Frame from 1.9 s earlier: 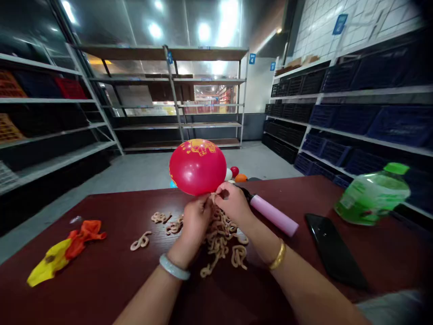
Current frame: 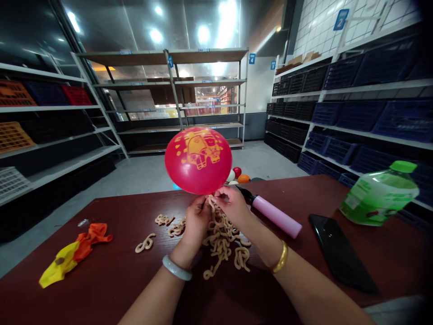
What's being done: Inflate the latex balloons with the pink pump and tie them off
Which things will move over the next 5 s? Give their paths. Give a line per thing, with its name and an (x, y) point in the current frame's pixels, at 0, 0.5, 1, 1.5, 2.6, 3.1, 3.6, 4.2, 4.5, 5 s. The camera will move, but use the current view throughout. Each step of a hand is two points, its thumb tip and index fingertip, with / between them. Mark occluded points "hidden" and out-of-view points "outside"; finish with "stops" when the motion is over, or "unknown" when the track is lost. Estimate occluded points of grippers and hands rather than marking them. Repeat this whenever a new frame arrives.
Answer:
red balloon with gold print: (198, 161) (200, 161) (194, 169) (189, 166) (204, 139) (198, 176) stops
beige curly balloon clip: (212, 200) (211, 199) (223, 209) (215, 202) hidden hidden hidden hidden hidden hidden
orange balloon: (98, 232) (98, 232) (98, 232) (98, 232) (98, 232) (98, 232) (133, 216) (175, 203) (193, 196) (183, 192)
pink and black hand pump: (271, 212) (271, 212) (271, 212) (271, 212) (271, 212) (271, 212) (271, 212) (271, 212) (256, 196) (258, 194)
left hand: (212, 199)/(216, 197) (212, 197)/(216, 198) (224, 201)/(220, 209) (217, 198)/(213, 206) (201, 195)/(203, 198) unknown
right hand: (213, 198)/(216, 199) (216, 193)/(217, 192) (223, 186)/(221, 189) unknown

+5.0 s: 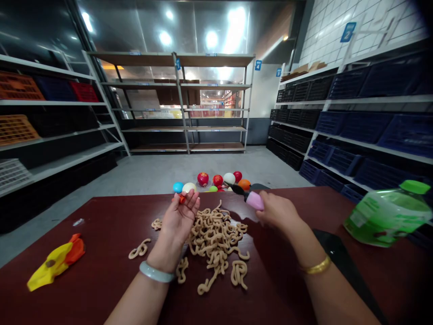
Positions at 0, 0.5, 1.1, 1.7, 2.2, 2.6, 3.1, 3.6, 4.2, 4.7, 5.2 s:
orange balloon: (183, 196) (181, 198) (180, 206) (182, 204) (167, 202) (138, 202) (167, 192) (171, 201) (165, 203) (171, 194) (132, 188)
pink and black hand pump: (260, 203) (232, 218) (232, 218) (229, 220) (225, 224) (234, 223) (236, 221) (235, 221) (235, 222) (235, 223) (242, 217)
left hand: (180, 194)/(185, 195) (176, 192)/(183, 194) (191, 194)/(197, 198) (195, 195)/(200, 197) (182, 190)/(185, 198) (157, 185)/(161, 192) (190, 193)/(193, 193) (191, 193)/(187, 193) (183, 191)/(181, 188) (200, 197)/(202, 201) (161, 187)/(165, 193)
right hand: (257, 214)/(258, 202) (225, 228)/(230, 214) (225, 228)/(229, 214) (221, 232)/(224, 214) (221, 237)/(220, 214) (232, 229)/(231, 216) (229, 229)/(232, 219) (232, 230)/(232, 220) (232, 232)/(231, 221) (232, 232)/(230, 221) (240, 224)/(239, 215)

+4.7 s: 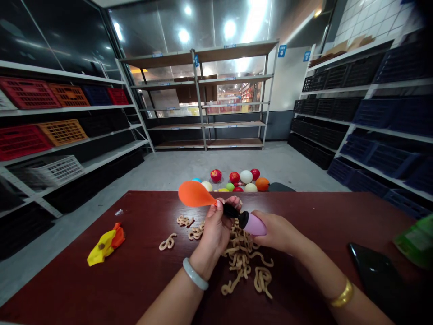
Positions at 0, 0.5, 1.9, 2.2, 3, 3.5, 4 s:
orange balloon: (194, 193) (159, 187) (196, 191) (176, 185) (193, 189) (167, 188) (186, 194)
pink and black hand pump: (256, 226) (264, 220) (254, 228) (255, 227) (254, 227) (263, 223) (257, 227)
left hand: (223, 200)/(225, 203) (186, 188)/(189, 194) (227, 203)/(225, 209) (205, 191)/(204, 198) (226, 200)/(225, 208) (203, 193)/(201, 199) (217, 199)/(219, 206)
right hand: (255, 236)/(252, 224) (262, 228)/(261, 218) (245, 234)/(249, 223) (246, 233)/(252, 223) (246, 233)/(250, 223) (252, 230)/(259, 221) (246, 232)/(252, 224)

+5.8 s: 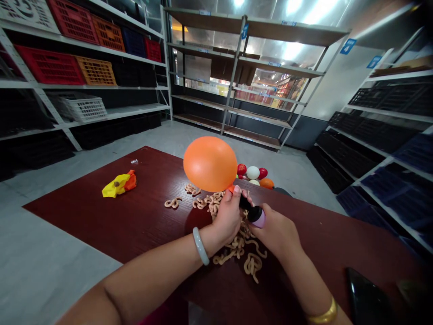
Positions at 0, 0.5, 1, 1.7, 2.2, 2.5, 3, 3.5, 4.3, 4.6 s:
orange balloon: (210, 163) (184, 151) (210, 152) (205, 162) (173, 144) (185, 146) (202, 147) (181, 146) (171, 153) (194, 159)
pink and black hand pump: (261, 218) (275, 215) (264, 215) (263, 217) (267, 214) (268, 216) (264, 216) (269, 216) (269, 213) (266, 216)
left hand: (244, 187)/(241, 193) (219, 162)/(215, 169) (245, 179)/(242, 187) (241, 181)/(237, 187) (219, 163)/(214, 168) (223, 167)/(221, 175) (239, 177)/(236, 184) (219, 166)/(219, 174) (209, 159)/(210, 167) (235, 179)/(232, 186)
right hand: (249, 220)/(257, 215) (261, 217)/(270, 211) (250, 214)/(261, 208) (252, 219)/(261, 214) (254, 215)/(264, 211) (257, 217)/(266, 210) (252, 215)/(261, 210) (256, 218)/(266, 211) (258, 214)/(268, 209) (254, 219)/(263, 211)

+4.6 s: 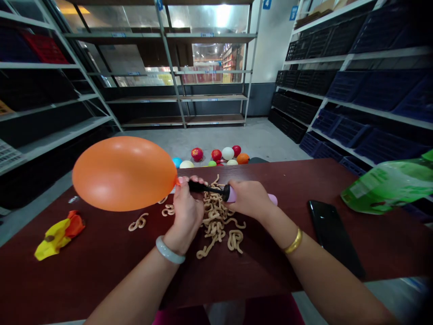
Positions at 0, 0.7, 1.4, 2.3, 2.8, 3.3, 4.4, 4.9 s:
orange balloon: (125, 173) (91, 175) (117, 154) (122, 156) (98, 171) (120, 162) (120, 149) (97, 172)
left hand: (186, 175)/(189, 182) (153, 162)/(157, 172) (182, 169)/(184, 177) (192, 173)/(193, 180) (158, 164)/(162, 173) (193, 174)/(194, 182) (182, 171)/(182, 179) (173, 170)/(177, 178)
right hand: (225, 202)/(231, 191) (227, 199)/(234, 189) (220, 202)/(225, 191) (217, 205)/(222, 189) (225, 202)/(232, 191) (218, 205)/(222, 190) (220, 202)/(226, 192) (224, 203)/(231, 193)

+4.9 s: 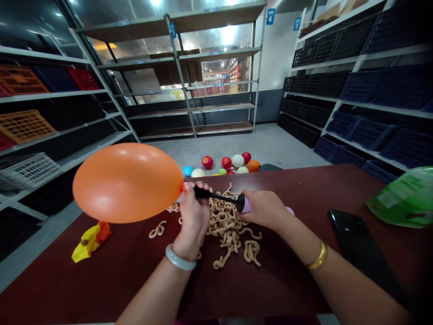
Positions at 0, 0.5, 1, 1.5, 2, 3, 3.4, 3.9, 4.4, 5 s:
orange balloon: (129, 182) (147, 159) (136, 184) (139, 155) (135, 184) (124, 194) (176, 163) (132, 164) (166, 156) (252, 144)
pink and black hand pump: (249, 205) (246, 204) (249, 204) (245, 203) (249, 205) (249, 204) (246, 206) (247, 204) (279, 196) (293, 202)
left hand: (191, 179)/(194, 187) (198, 179)/(201, 187) (199, 181)/(199, 189) (193, 177)/(193, 185) (194, 179)/(194, 186) (184, 177)/(187, 184) (212, 185)/(214, 189) (192, 179)/(193, 185) (195, 179)/(193, 189) (238, 203)/(228, 213)
right hand: (239, 211)/(245, 201) (236, 210)/(241, 200) (240, 210)/(246, 200) (237, 210)/(242, 200) (241, 211)/(247, 201) (240, 212)/(246, 202) (234, 214)/(232, 192) (239, 207)/(236, 191) (263, 196)/(266, 186) (235, 208)/(228, 205)

